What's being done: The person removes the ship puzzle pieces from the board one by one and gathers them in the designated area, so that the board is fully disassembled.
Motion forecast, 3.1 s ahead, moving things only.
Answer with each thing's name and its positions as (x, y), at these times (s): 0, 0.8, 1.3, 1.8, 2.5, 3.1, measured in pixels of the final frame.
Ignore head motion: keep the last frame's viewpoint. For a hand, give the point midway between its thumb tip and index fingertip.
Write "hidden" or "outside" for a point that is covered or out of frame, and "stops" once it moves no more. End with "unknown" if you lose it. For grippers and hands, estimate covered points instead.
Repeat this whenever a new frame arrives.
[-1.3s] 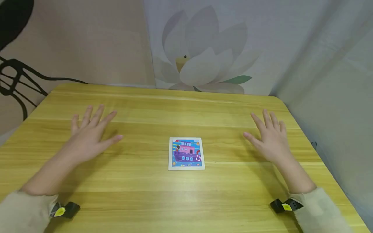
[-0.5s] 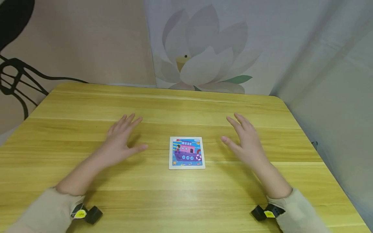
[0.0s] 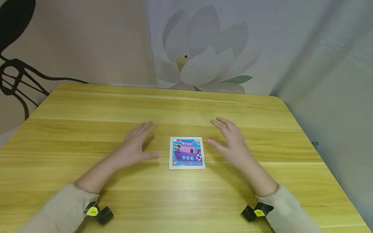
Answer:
right hand: (205, 130) (185, 138) (176, 142) (172, 143) stops

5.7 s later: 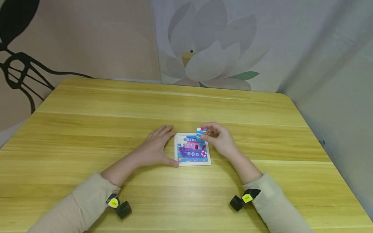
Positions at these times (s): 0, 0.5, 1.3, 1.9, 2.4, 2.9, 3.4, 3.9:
blue striped corner puzzle piece: (201, 133) (217, 134) (219, 136) stops
right hand: (197, 132) (213, 133) (215, 135) (216, 136) (216, 134) (207, 135) (194, 139) (185, 140)

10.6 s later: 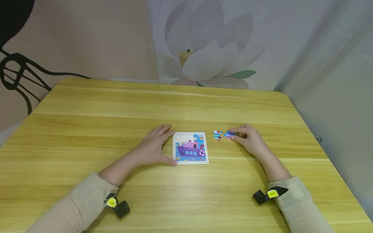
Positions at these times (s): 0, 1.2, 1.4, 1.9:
right hand: (226, 134) (205, 137) (200, 139) (193, 141)

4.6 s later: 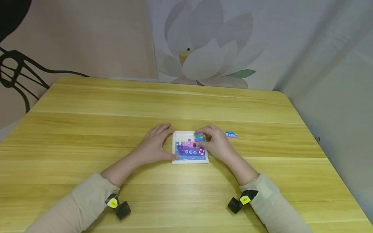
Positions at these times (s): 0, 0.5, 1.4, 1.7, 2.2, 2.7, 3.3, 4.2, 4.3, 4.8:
blue corner puzzle piece with orange spot: (200, 137) (204, 135) (231, 135) (239, 134) (244, 134) stops
right hand: (192, 138) (197, 136) (224, 136) (232, 134) (237, 133) (237, 134) (239, 133) (221, 132) (217, 134) (198, 138)

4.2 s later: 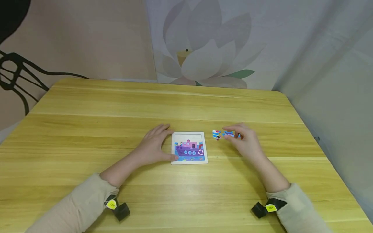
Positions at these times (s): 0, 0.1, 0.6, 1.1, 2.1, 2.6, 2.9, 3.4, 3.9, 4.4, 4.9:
puzzle piece with purple ship bow: (180, 148) (180, 148) (180, 148) (180, 148) (180, 148) (181, 147) (181, 147) (181, 146) (183, 143) (193, 143) (207, 145)
right hand: (220, 133) (216, 134) (197, 138) (184, 144) (178, 147) (179, 147) (179, 147) (180, 145) (183, 142) (194, 141) (207, 143)

